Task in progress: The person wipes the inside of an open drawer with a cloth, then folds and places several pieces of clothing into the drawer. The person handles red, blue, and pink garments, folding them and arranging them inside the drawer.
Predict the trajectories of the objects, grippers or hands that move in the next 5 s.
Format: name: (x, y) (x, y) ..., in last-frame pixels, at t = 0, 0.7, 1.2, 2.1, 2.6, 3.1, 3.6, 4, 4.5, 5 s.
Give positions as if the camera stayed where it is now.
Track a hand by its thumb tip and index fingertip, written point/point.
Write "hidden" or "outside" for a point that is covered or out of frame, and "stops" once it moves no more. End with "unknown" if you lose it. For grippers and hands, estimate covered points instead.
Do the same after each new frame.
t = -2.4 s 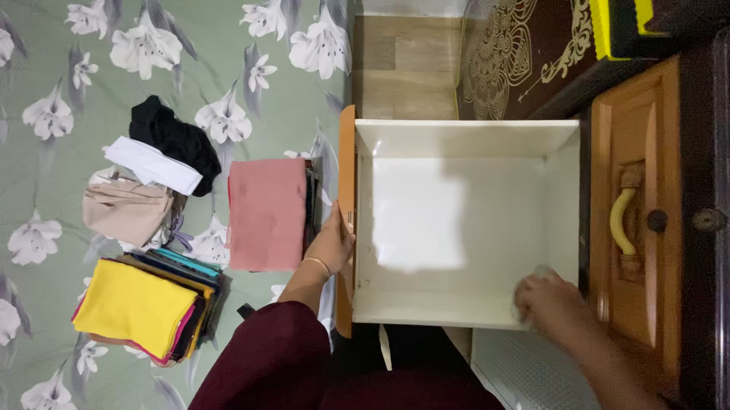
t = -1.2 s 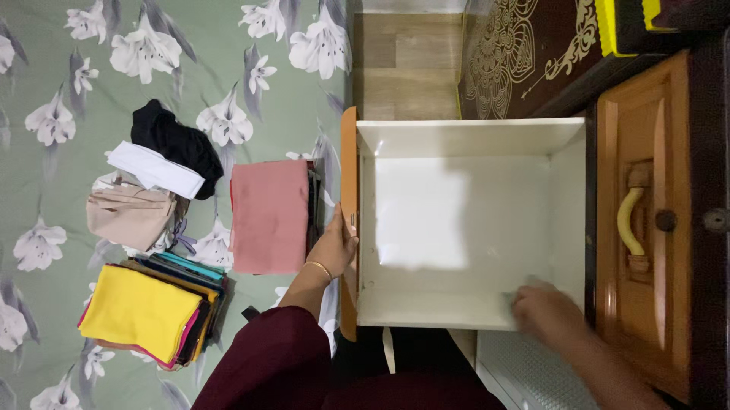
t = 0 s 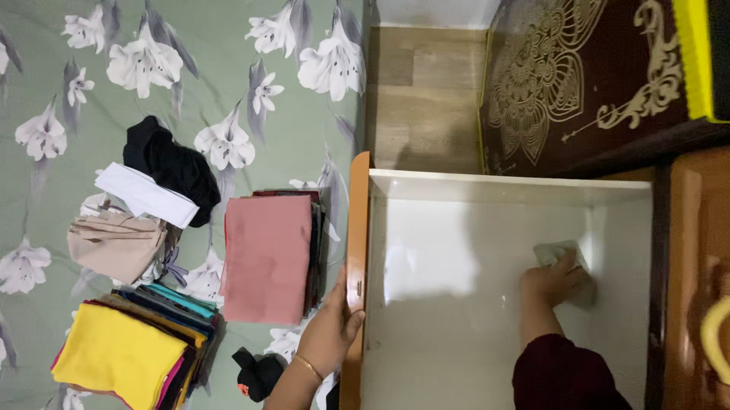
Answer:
pale green cleaning cloth: (565, 271) (409, 238) (418, 317) (429, 292) (405, 277) (433, 280) (466, 259) (503, 253) (521, 256) (468, 299)
left hand: (364, 313)/(339, 261) (362, 318)/(342, 262) (363, 318)/(340, 266) (390, 289)/(395, 264) (374, 263)/(408, 263) (404, 271)/(410, 214) (414, 304)/(437, 251) (416, 273)/(427, 248) (415, 273)/(389, 208) (451, 306)/(460, 310)
right hand: (542, 266)/(567, 249) (401, 267)/(387, 248) (426, 343)/(406, 336) (455, 279)/(465, 235) (482, 331)/(458, 327) (474, 269)/(510, 236) (479, 244)/(486, 227) (543, 221)/(556, 217) (498, 259)/(521, 244) (497, 263)/(510, 252)

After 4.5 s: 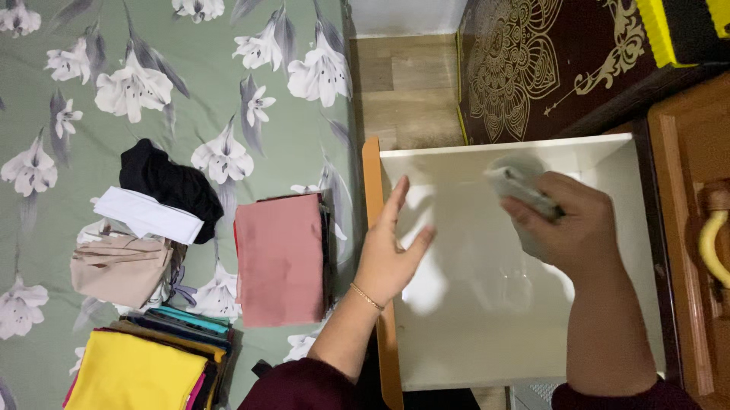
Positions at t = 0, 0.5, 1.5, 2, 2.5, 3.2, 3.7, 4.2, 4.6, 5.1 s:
pale green cleaning cloth: (525, 199) (481, 250) (469, 221) (483, 234) (443, 237) (449, 216) (425, 194) (430, 220) (455, 225) (431, 223)
left hand: (432, 231)/(400, 176) (468, 255)/(475, 264) (418, 234)/(432, 232) (431, 216)/(435, 185) (435, 228)/(448, 192) (404, 211)/(410, 187) (437, 218)/(411, 179) (416, 214)/(418, 187) (446, 238)/(438, 207) (402, 219)/(413, 211)
right hand: (505, 205)/(523, 189) (504, 213)/(514, 202) (504, 230)/(497, 219) (528, 227)/(540, 186) (524, 214)/(503, 163) (481, 208)/(491, 193) (428, 241)/(434, 200) (453, 227)/(465, 196) (451, 230)/(463, 210) (469, 233)/(452, 185)

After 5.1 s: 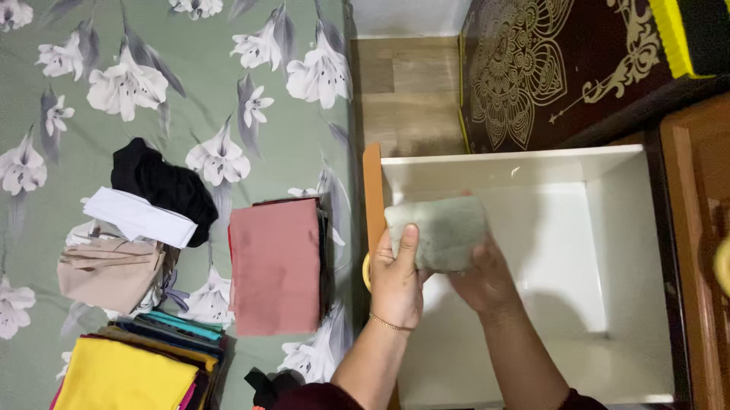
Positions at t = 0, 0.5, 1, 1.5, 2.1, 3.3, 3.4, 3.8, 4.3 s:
pale green cleaning cloth: (439, 232) (414, 151) (368, 140) (366, 163) (367, 191) (368, 253) (368, 260) (370, 277) (375, 302)
left hand: (409, 228)/(420, 218) (386, 249)/(352, 221) (384, 262)/(351, 227) (388, 262)/(357, 226) (366, 246)/(357, 220) (321, 251)/(361, 221) (319, 249)/(362, 220) stops
right hand: (481, 245)/(461, 193) (404, 163)/(429, 140) (370, 150)/(377, 138) (369, 177)/(370, 150) (372, 209)/(372, 182) (373, 275)/(372, 238) (374, 282)/(369, 245) (375, 299)/(370, 263) (380, 325)/(372, 286)

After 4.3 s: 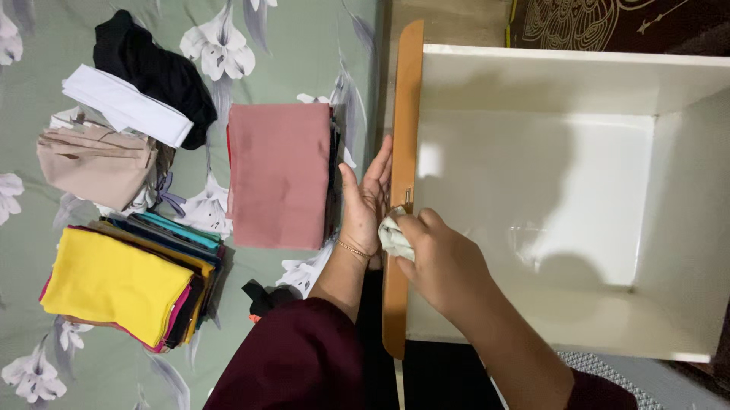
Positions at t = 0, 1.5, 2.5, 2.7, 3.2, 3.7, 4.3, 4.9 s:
pale green cleaning cloth: (396, 236) (402, 369) (429, 64) (426, 59) (428, 141) (417, 228) (402, 311) (399, 354)
left hand: (338, 162)/(391, 136) (402, 173)/(392, 137) (408, 198)/(383, 153) (404, 203)/(383, 159) (394, 182)/(390, 155) (378, 175)/(391, 158) stops
right hand: (399, 262)/(394, 217) (410, 377)/(397, 356) (418, 79)/(431, 48) (415, 70)/(425, 39) (423, 155)/(435, 114) (417, 253)/(415, 214) (408, 342)/(398, 295) (409, 379)/(389, 338)

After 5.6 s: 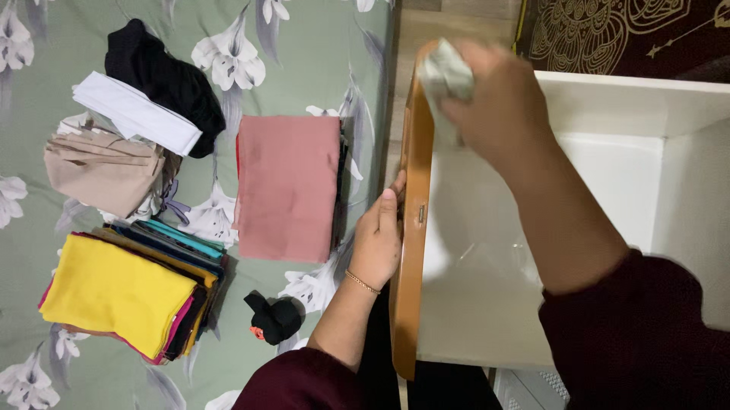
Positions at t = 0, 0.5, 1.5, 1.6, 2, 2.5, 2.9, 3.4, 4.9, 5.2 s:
pale green cleaning cloth: (445, 75) (422, 43) (414, 278) (412, 306) (407, 354) (411, 407) (430, 212) (429, 58) (407, 366) (424, 383)
left hand: (388, 189)/(403, 174) (388, 187)/(403, 174) (360, 189)/(404, 179) (362, 188)/(403, 179) (363, 188)/(404, 177) (366, 190)/(405, 179) (367, 188)/(403, 178) (366, 186)/(401, 176) (347, 186)/(401, 182) (357, 185)/(398, 181)
right hand: (435, 97)/(448, 49) (427, 65)/(425, 34) (423, 304)/(408, 253) (424, 332)/(402, 281) (416, 371)/(399, 339) outside/(414, 396) (450, 242)/(441, 212) (430, 81)/(430, 49) (428, 387)/(402, 367) (444, 397)/(415, 380)

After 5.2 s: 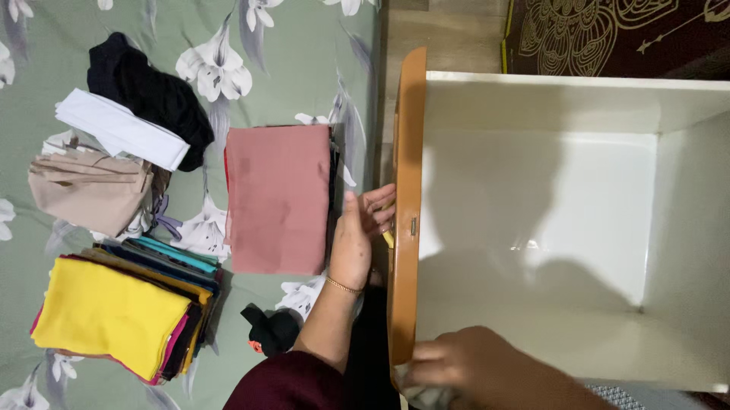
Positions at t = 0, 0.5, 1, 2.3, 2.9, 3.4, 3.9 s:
pale green cleaning cloth: (422, 391) (670, 93) outside (407, 93) outside outside (566, 92)
left hand: (346, 195)/(387, 188) (417, 184)/(378, 140) (412, 174)/(382, 124) stops
right hand: (443, 404)/(412, 388) (655, 97)/(685, 75) (729, 112)/outside (411, 114)/(419, 72) outside outside (550, 111)/(579, 69)

